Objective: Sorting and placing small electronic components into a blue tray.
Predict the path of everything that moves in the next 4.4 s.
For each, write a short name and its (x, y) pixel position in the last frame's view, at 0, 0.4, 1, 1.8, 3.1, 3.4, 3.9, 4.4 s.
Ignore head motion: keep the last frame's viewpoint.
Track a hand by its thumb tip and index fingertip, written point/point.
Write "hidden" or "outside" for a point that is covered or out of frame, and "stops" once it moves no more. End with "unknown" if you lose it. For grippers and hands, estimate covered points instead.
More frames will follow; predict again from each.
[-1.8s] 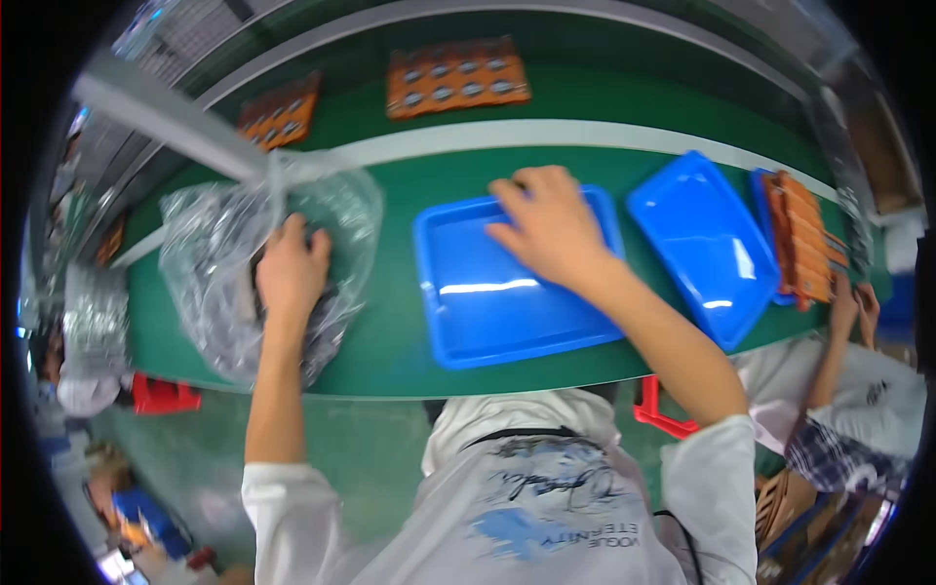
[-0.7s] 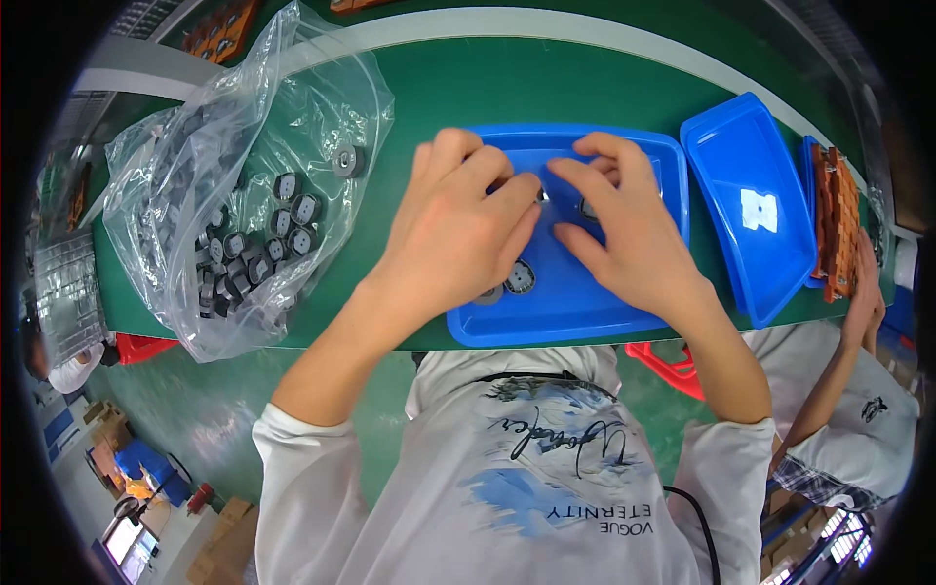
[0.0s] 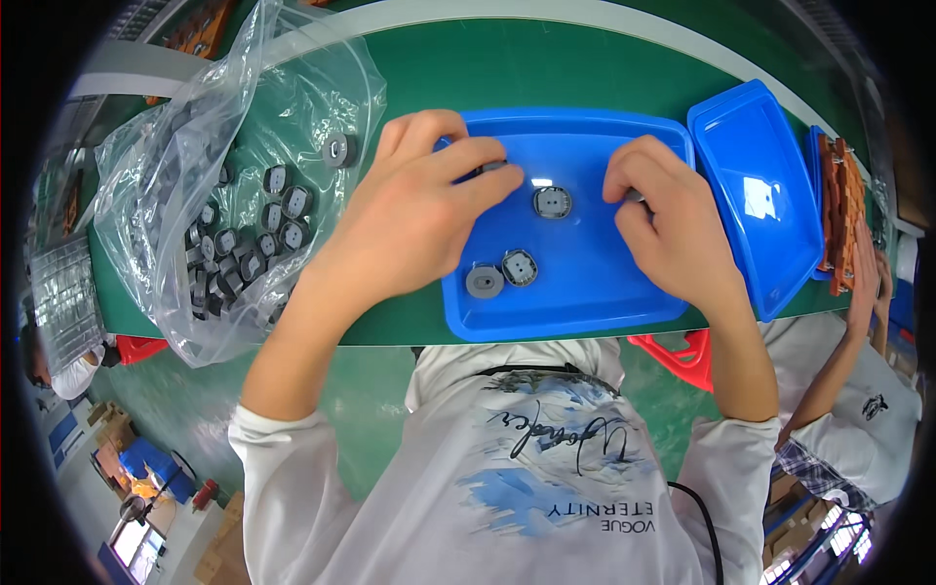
small gray component: (490, 167) (490, 163) (468, 148) stops
small gray component: (551, 202) (521, 170) (507, 145) stops
small gray component: (519, 268) (519, 268) (518, 262) (517, 186) (507, 175) stops
small gray component: (484, 281) (484, 281) (486, 275) (493, 225) (475, 180) stops
small gray component: hidden hidden hidden hidden hidden (587, 143) (611, 193) (585, 164)
left hand: (472, 198)/(505, 168) (470, 185)/(485, 154) (458, 271)/(467, 230) (475, 269)/(481, 247) (463, 209)/(470, 185) (491, 196)/(496, 155) (416, 153)/(419, 128) (573, 191)/(588, 174)
right hand: (610, 209)/(599, 180) (539, 191)/(536, 153) (526, 270)/(527, 227) (531, 209)/(521, 169) (532, 180)/(524, 155) (545, 145)/(531, 116) (626, 193)/(603, 158) (664, 280)/(655, 248)

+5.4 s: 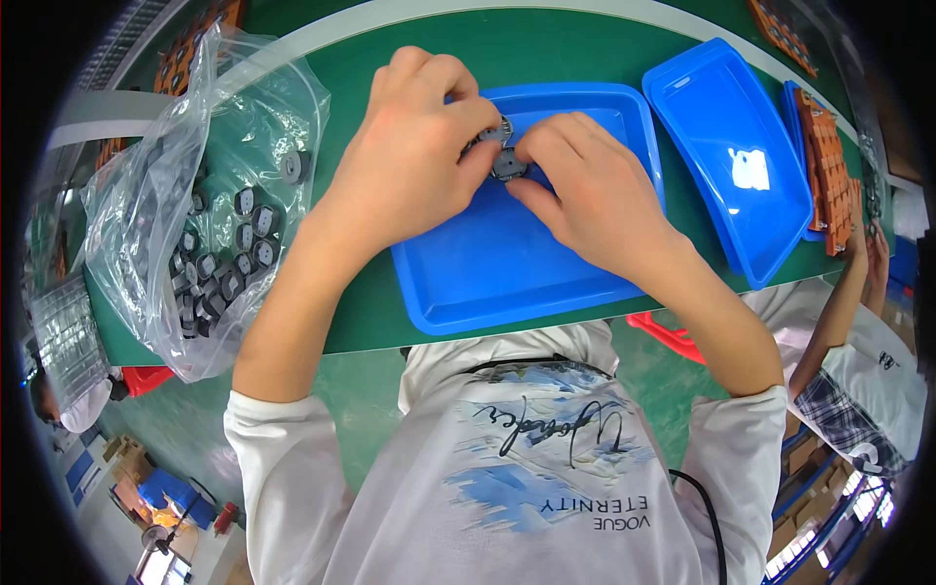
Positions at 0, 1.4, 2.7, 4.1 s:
clear plastic bag of components: (205, 212) (171, 239) (176, 230) (208, 231)
left hand: (476, 138)/(483, 122) (278, 217)/(278, 203) (277, 214)/(274, 209) (431, 274)/(440, 247)
right hand: (521, 188)/(529, 161) (272, 181)/(268, 167) (603, 215)/(606, 194) (516, 271)/(498, 245)

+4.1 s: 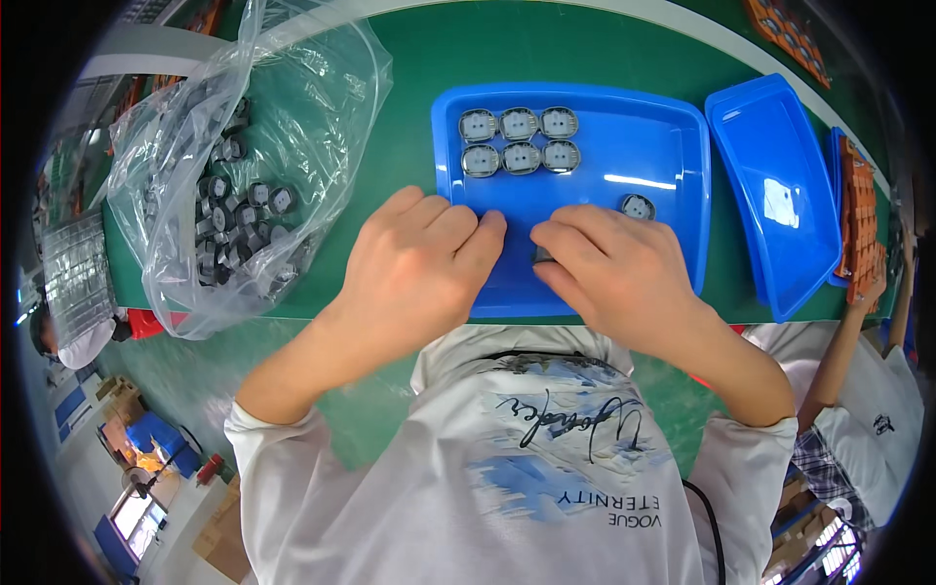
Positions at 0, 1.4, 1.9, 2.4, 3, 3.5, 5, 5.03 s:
small gray component: (543, 254) (528, 192) stops
small gray component: hidden hidden hidden (510, 270) (486, 246) (491, 227) (482, 224) (482, 224)
small gray component: hidden hidden hidden (554, 251) (548, 246) (527, 230) (520, 223) (520, 223)
small gray component: (636, 209) (636, 209) (636, 209) hidden hidden hidden (598, 244) (602, 241)
left hand: (474, 256)/(489, 230) (484, 236)/(482, 218) (483, 269)/(493, 239) (506, 261)/(506, 239) (476, 278)/(477, 258) (476, 254)/(474, 241) (485, 284)/(466, 276) (483, 287)/(465, 280)
right hand: (557, 265)/(545, 238) (574, 225)/(558, 195) (563, 284)/(562, 250) (573, 274)/(564, 240) (567, 270)/(556, 240) (551, 257)/(545, 242) (603, 262)/(603, 221) (606, 259)/(607, 217)

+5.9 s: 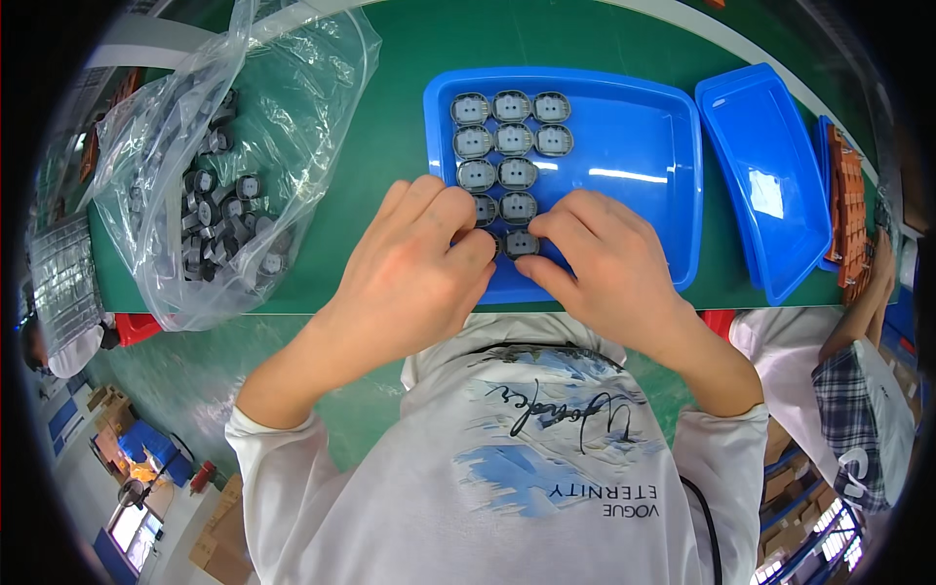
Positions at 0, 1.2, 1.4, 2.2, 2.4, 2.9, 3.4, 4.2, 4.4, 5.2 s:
clear plastic bag of components: (230, 168) (209, 156) (196, 167) (232, 158) stops
small gray component: hidden hidden hidden hidden hidden hidden (641, 170) (616, 104) hidden hidden
left hand: (477, 270)/(468, 263) (303, 93)/(280, 77) (312, 71)/(305, 53) (681, 141)/(691, 53) (628, 205)/(673, 156) (589, 195)/(612, 179) (589, 170)/(596, 163) (581, 108)/(591, 84) (584, 141)/(577, 117) (575, 179)/(579, 163)
right hand: (530, 267)/(542, 236) (282, 86)/(297, 83) (346, 5)/(331, 53) (718, 182)/(687, 153) (720, 162)/(690, 132) (622, 145)/(627, 94) (635, 183)/(648, 159) (649, 176)/(651, 148) (643, 166)/(645, 128) (642, 149)/(658, 126)

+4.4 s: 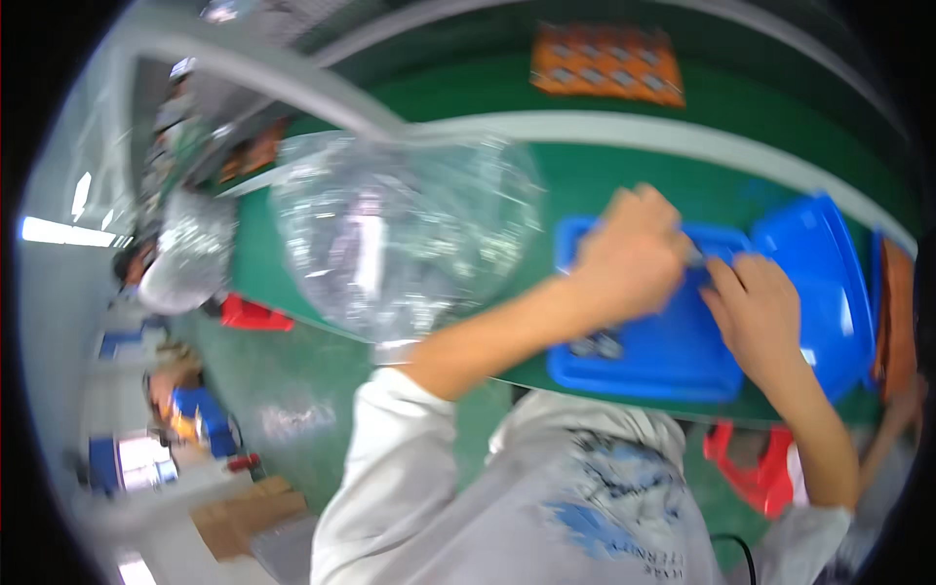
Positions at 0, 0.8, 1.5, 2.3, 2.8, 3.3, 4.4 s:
small gray component: hidden hidden hidden (720, 292) (696, 264) (701, 253) (701, 253)
left hand: (671, 276)/(666, 257) (658, 307)/(663, 295) (633, 287)/(650, 269) (634, 285)/(655, 271) (660, 266)/(672, 248) (658, 262)/(671, 240) (443, 232)/(431, 213)
right hand: (713, 300)/(716, 269) (715, 285)/(730, 265) (677, 275)/(690, 252) (714, 278)/(723, 251) (713, 277)/(716, 260) (718, 261)/(721, 240) (749, 325)/(753, 307)

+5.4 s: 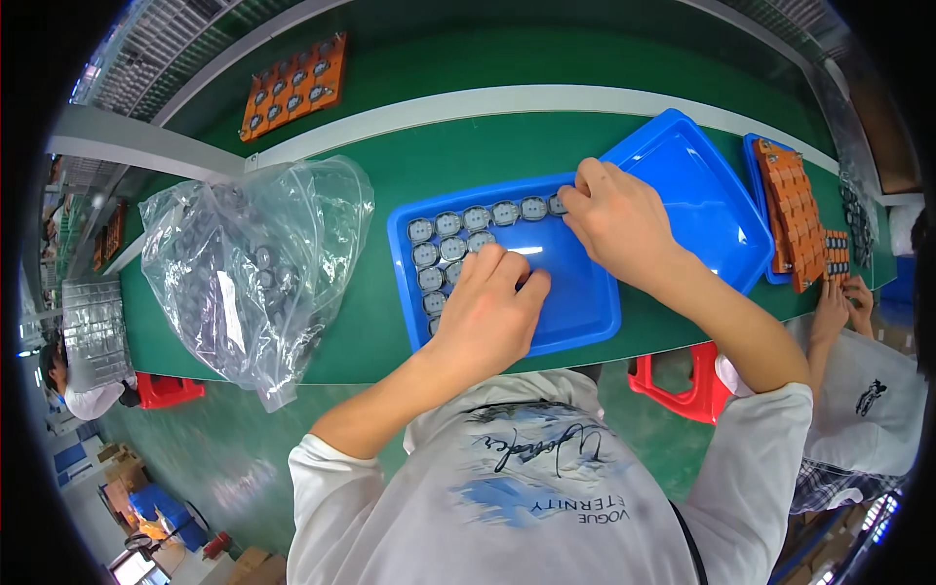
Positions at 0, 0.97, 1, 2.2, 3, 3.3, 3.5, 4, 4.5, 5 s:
left hand: (532, 306)/(543, 281) (521, 277)/(525, 259) (519, 276)/(526, 257) (507, 247)/(510, 239) (333, 303)/(327, 289) (355, 299)/(350, 292) (365, 300)/(359, 293) (448, 316)/(432, 260) (471, 341)/(470, 320) (471, 339)/(467, 332)
right hand: (575, 218)/(572, 198) (580, 274)/(560, 237) (582, 275)/(561, 238) (563, 251)/(553, 235) (522, 252)/(509, 239) (510, 256)/(502, 247) (506, 256)/(502, 246) (500, 281)/(483, 268) (498, 276)/(481, 264) (516, 253)/(501, 241)

